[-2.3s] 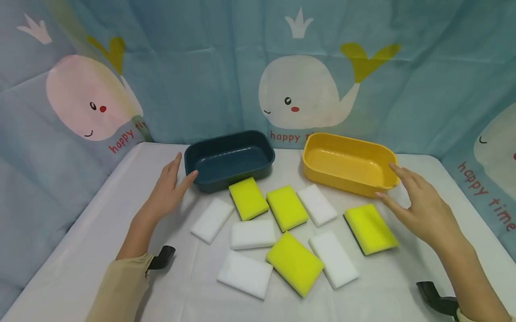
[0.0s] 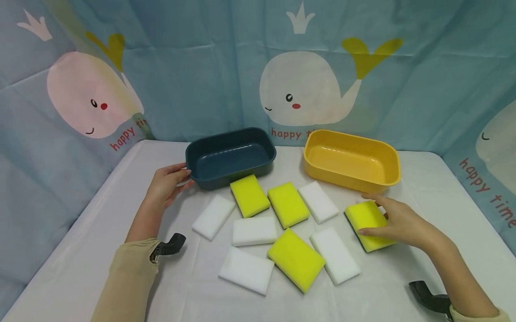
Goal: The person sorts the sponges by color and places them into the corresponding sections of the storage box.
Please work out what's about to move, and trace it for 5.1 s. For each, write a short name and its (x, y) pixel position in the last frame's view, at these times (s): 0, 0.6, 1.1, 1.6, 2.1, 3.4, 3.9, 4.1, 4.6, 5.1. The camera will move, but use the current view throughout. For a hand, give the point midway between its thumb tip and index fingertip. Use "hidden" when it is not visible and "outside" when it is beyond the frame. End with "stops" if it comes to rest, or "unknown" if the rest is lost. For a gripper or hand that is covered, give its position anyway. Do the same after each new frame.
yellow sponge: (370, 225) (370, 226) (368, 225) (366, 219) (361, 212) (333, 188) (321, 182) (316, 180) (303, 171) (294, 166)
right hand: (358, 216) (359, 218) (358, 216) (355, 210) (351, 203) (322, 180) (311, 175) (305, 171) (293, 164) (284, 158)

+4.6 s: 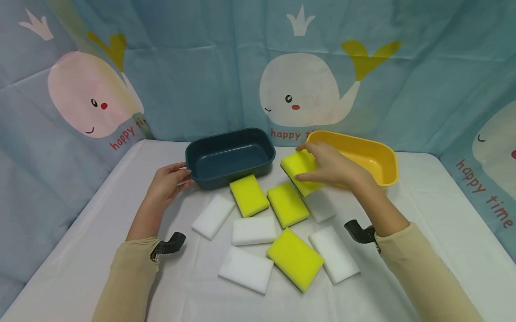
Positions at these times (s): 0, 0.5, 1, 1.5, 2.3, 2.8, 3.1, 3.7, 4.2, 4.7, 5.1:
yellow sponge: (302, 172) (294, 166) (280, 161) (267, 156) (247, 153) (233, 153) (225, 154) (207, 155) (208, 166) stops
right hand: (293, 164) (283, 158) (269, 152) (254, 148) (234, 144) (221, 144) (214, 145) (199, 146) (196, 151) (197, 146) (203, 144)

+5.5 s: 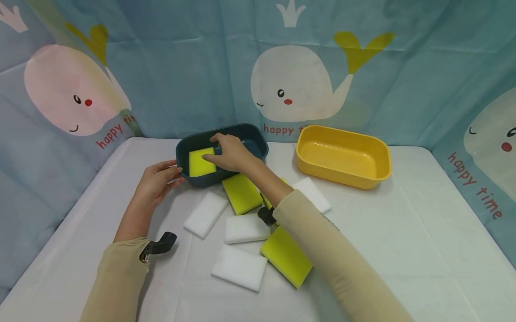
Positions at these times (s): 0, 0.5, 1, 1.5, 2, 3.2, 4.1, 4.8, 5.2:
yellow sponge: (287, 257) (287, 257) (287, 257) (287, 257) (287, 257) (287, 257) (288, 267) (291, 264) (292, 262)
right hand: (201, 148) (207, 155) (223, 164) (240, 177) (258, 200) (269, 241) (270, 256) (271, 250) (273, 246)

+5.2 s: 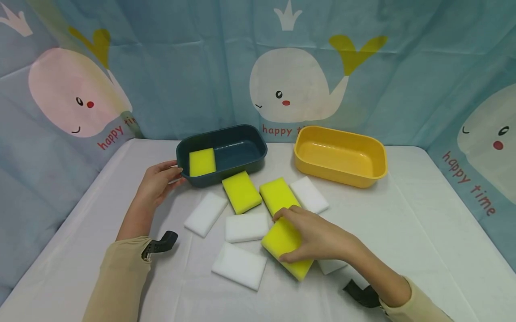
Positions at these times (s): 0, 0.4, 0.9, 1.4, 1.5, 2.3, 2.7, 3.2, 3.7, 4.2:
yellow sponge: (288, 249) (287, 245) (284, 234) (279, 218) (278, 214) (263, 184) (256, 175) (247, 161) (240, 151) (237, 144)
right hand: (272, 243) (272, 237) (271, 227) (267, 208) (264, 205) (251, 174) (242, 164) (233, 149) (227, 139) (224, 131)

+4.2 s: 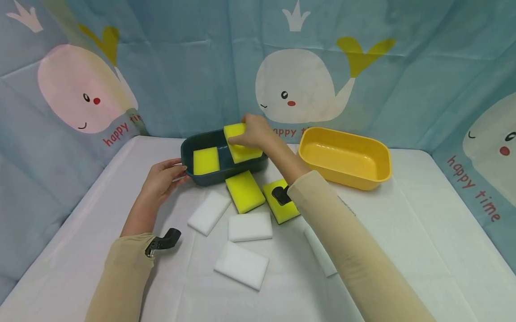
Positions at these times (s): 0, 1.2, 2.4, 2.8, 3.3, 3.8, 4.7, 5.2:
yellow sponge: (242, 143) (235, 155) stops
right hand: (230, 130) (227, 131) (239, 141) (244, 148) (254, 160) (263, 171) (270, 189) (270, 194)

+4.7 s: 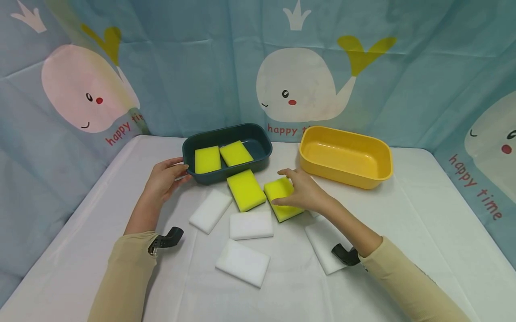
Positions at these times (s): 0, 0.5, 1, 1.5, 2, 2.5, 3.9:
yellow sponge: (284, 199) (283, 199) (283, 199) (282, 194) (283, 184) (279, 174) (264, 140)
right hand: (271, 187) (271, 192) (273, 193) (274, 186) (273, 176) (271, 164) (254, 131)

